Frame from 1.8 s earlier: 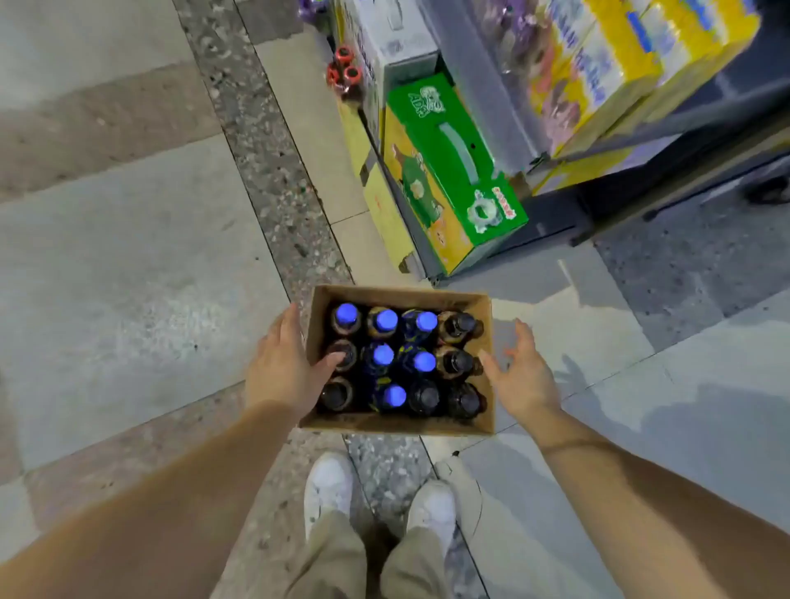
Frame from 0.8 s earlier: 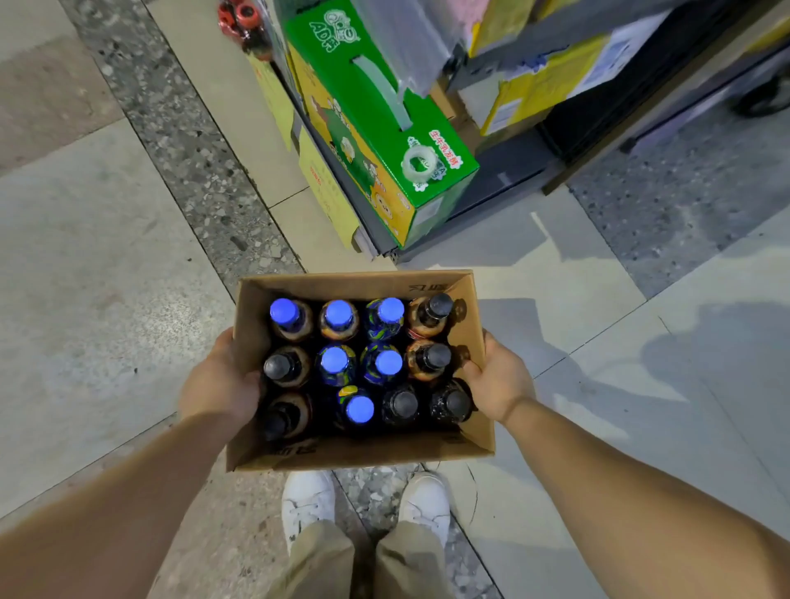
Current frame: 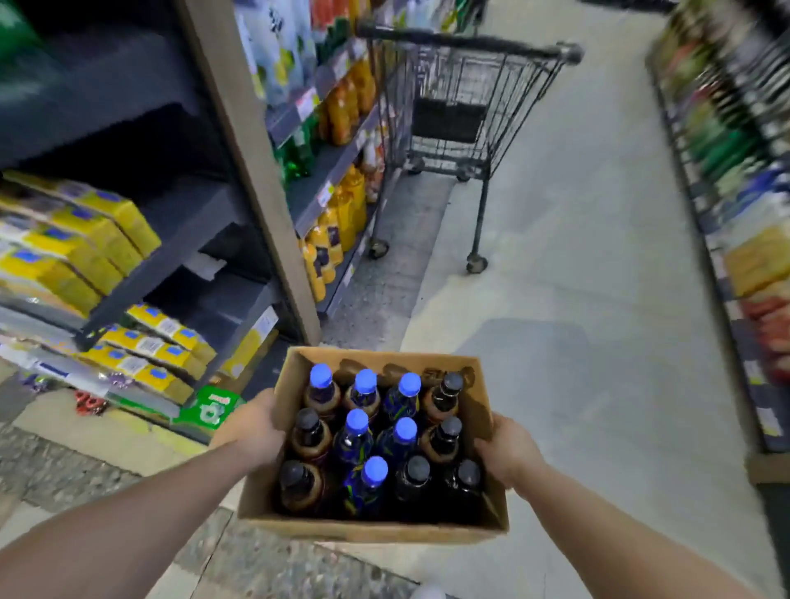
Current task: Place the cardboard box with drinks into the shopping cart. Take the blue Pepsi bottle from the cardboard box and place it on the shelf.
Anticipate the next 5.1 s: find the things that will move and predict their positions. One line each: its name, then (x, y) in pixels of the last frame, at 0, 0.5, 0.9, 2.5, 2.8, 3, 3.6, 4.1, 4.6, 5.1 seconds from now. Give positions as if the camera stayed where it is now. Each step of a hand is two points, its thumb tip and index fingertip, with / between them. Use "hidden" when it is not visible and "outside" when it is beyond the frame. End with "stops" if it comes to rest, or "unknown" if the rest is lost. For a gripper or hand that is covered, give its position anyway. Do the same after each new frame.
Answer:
open cardboard box of drinks: (377, 445) (530, 280) (636, 169) (466, 36) (450, 66) (442, 88) (441, 111) stops
blue Pepsi bottle: (399, 442) (563, 255) (674, 138) outside (464, 19) (455, 45) (451, 70) stops
blue Pepsi bottle: (367, 485) (534, 274) (643, 146) outside (481, 24) (471, 50) (464, 76) (467, 64) (467, 64) (464, 75)
black Pepsi bottle: (463, 485) (616, 303) (715, 184) outside (481, 12) (471, 37) (466, 64) (468, 54) hidden hidden
black Pepsi bottle: (413, 482) (571, 285) (676, 163) outside (479, 20) (470, 46) (465, 73) (467, 64) (467, 64) hidden
left hand: (285, 428)/(284, 403) (465, 217)/(458, 215) (591, 94)/(593, 92) unknown
right hand: (481, 444)/(472, 430) (643, 274)/(634, 275) (748, 155)/(742, 154) outside (467, 0)/(467, 4) (459, 25)/(453, 30) (455, 51)/(449, 53) (459, 40)/(450, 39) (467, 36)/(457, 33) (454, 66)/(440, 65)

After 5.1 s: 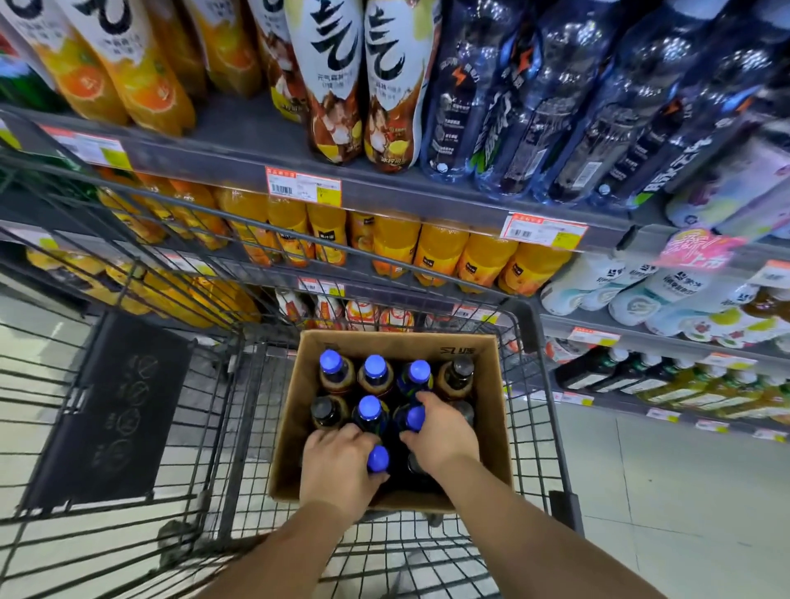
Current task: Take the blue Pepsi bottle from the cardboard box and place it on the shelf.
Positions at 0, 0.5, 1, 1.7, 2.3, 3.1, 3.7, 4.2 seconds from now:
blue Pepsi bottle: (412, 420) (413, 424) (513, 428) hidden hidden hidden hidden hidden
blue Pepsi bottle: (377, 461) (372, 462) (361, 406) hidden hidden hidden hidden hidden
left hand: (388, 499)/(375, 467) (383, 472)/(379, 445) (404, 341)/(399, 304) unknown
right hand: (405, 427)/(417, 386) (410, 419)/(421, 391) (520, 336)/(544, 318) unknown

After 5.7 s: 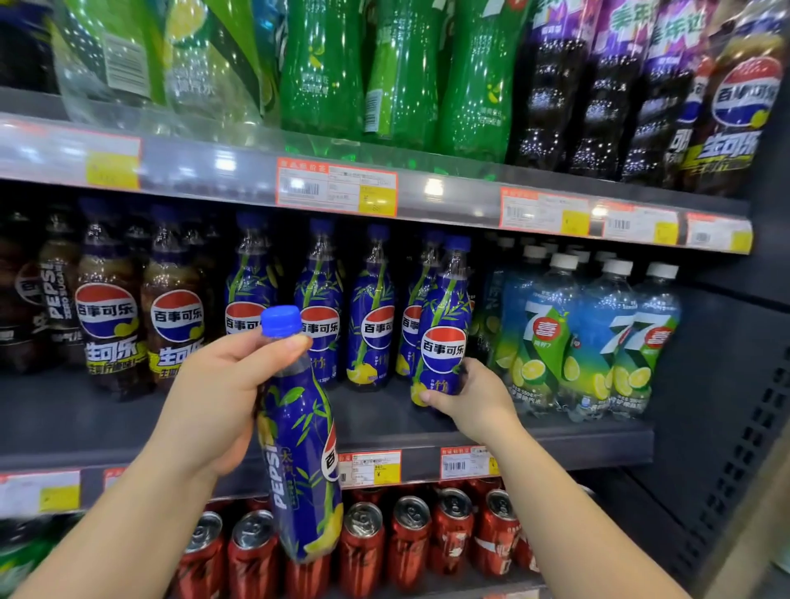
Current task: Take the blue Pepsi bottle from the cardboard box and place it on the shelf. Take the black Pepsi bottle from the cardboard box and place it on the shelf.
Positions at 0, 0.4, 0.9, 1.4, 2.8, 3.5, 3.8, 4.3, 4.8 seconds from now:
blue Pepsi bottle: (298, 438) (323, 343) (355, 329) (375, 321) (365, 342) hidden hidden hidden hidden
left hand: (306, 351)/(315, 333) (321, 273)/(322, 262) (337, 328)/(321, 254) (379, 393)/(348, 351) outside unknown
right hand: (417, 396)/(443, 368) (357, 427)/(384, 358) (342, 409)/(367, 365) (346, 393)/(388, 378) (11, 466)/(53, 422) unknown

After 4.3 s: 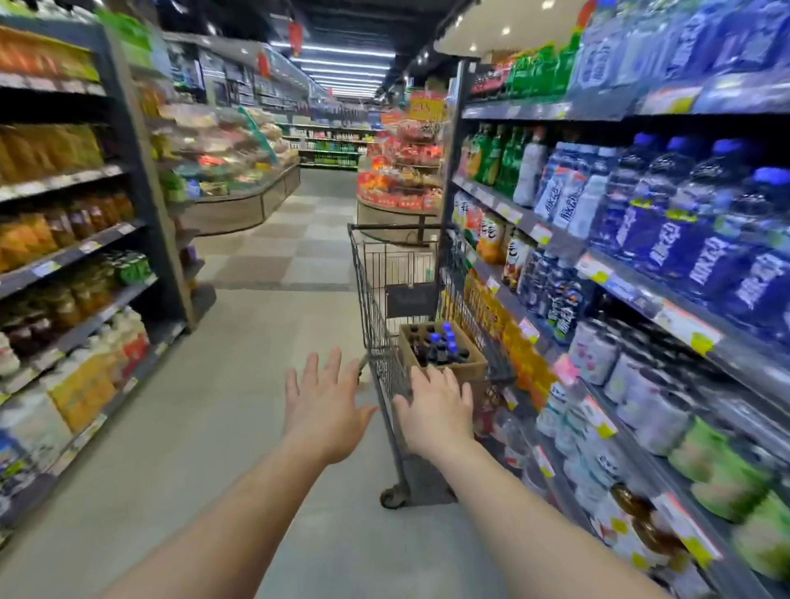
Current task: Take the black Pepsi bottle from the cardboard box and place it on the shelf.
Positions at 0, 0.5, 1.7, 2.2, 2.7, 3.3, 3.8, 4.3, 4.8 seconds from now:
black Pepsi bottle: hidden hidden (427, 351) (429, 355) (428, 358) (427, 364) (429, 343) (458, 290) (540, 358)
black Pepsi bottle: hidden hidden (420, 307) (420, 307) (420, 307) (421, 313) (421, 285) (435, 242) (559, 330)
left hand: (374, 393)/(355, 348) (414, 315)/(413, 287) (415, 340)/(429, 332) (417, 340)/(423, 336) (405, 338)/(413, 342) (411, 355)/(419, 350) (418, 329)/(426, 327) (461, 272)/(468, 270) (631, 302)/(632, 296)
right hand: (399, 389)/(415, 360) (452, 323)/(468, 313) (442, 352)/(460, 349) (428, 355)/(446, 352) (428, 358)/(440, 355) (425, 361)/(436, 359) (429, 339)/(441, 339) (470, 289)/(478, 289) (595, 325)/(623, 350)

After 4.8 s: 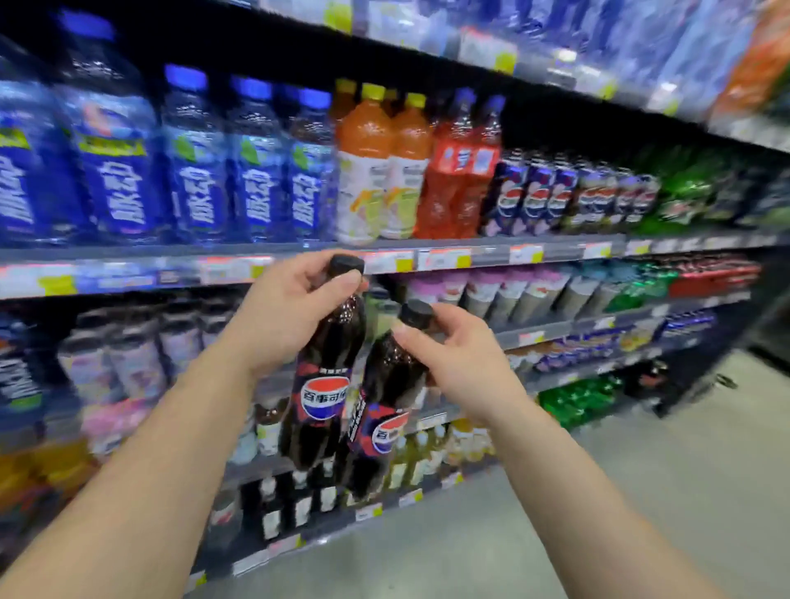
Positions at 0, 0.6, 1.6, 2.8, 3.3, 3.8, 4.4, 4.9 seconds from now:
black Pepsi bottle: (384, 405) (758, 339) outside outside outside (789, 203) (771, 199) (756, 196)
black Pepsi bottle: (325, 368) (709, 320) outside outside outside outside outside outside
left hand: (360, 281)/(368, 275) (752, 290)/(761, 275) outside outside outside outside outside outside
right hand: (390, 325)/(393, 322) (782, 285)/(772, 293) outside outside outside outside (773, 223)/(756, 222) (759, 223)/(748, 219)

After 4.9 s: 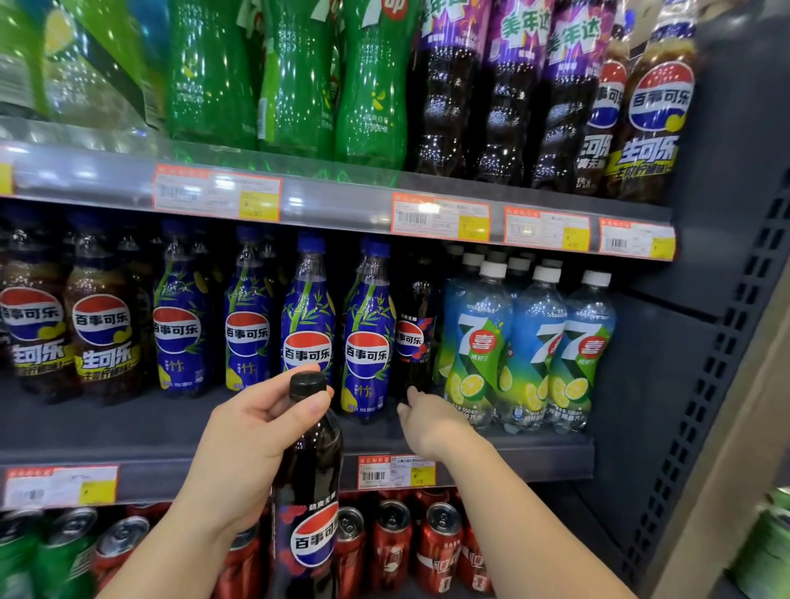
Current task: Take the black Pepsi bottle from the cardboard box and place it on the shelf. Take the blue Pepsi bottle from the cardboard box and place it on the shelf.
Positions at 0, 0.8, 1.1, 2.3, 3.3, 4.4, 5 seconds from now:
black Pepsi bottle: (306, 500) (434, 353) (416, 337) (426, 333) hidden hidden hidden
left hand: (326, 402)/(332, 369) (353, 359)/(353, 324) (338, 371)/(343, 346) (378, 414)/(363, 376) outside unknown
right hand: (404, 404)/(416, 387) (392, 399)/(430, 360) (389, 383)/(442, 346) (394, 414)/(395, 398) outside unknown

